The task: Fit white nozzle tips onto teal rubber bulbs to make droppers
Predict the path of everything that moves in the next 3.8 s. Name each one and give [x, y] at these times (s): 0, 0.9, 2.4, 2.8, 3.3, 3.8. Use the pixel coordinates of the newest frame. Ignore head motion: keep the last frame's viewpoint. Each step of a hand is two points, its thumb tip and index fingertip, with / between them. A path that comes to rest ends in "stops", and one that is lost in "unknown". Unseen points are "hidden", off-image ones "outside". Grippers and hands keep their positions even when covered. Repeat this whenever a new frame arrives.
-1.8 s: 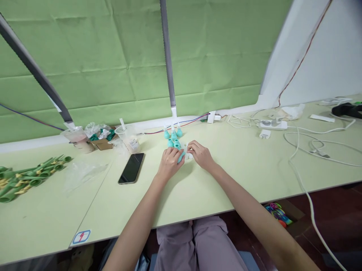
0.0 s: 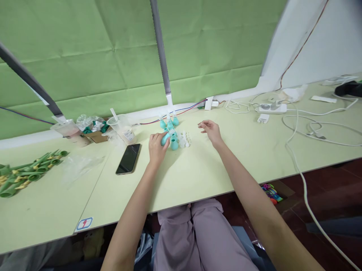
teal rubber bulb: [165, 139] [174, 142] [162, 139] [163, 136] hidden hidden
white nozzle tip: [171, 132] [180, 137] [157, 140] [159, 138] [159, 133] [166, 116]
left hand: [169, 139]/[169, 133] [178, 143]/[177, 137] [164, 138]/[162, 136] [165, 136]/[164, 134] [162, 133]/[160, 129] [169, 119]/[166, 118]
right hand: [200, 124]/[199, 126] [185, 137]/[182, 129] [184, 149]/[178, 143] [185, 139]/[181, 138] stops

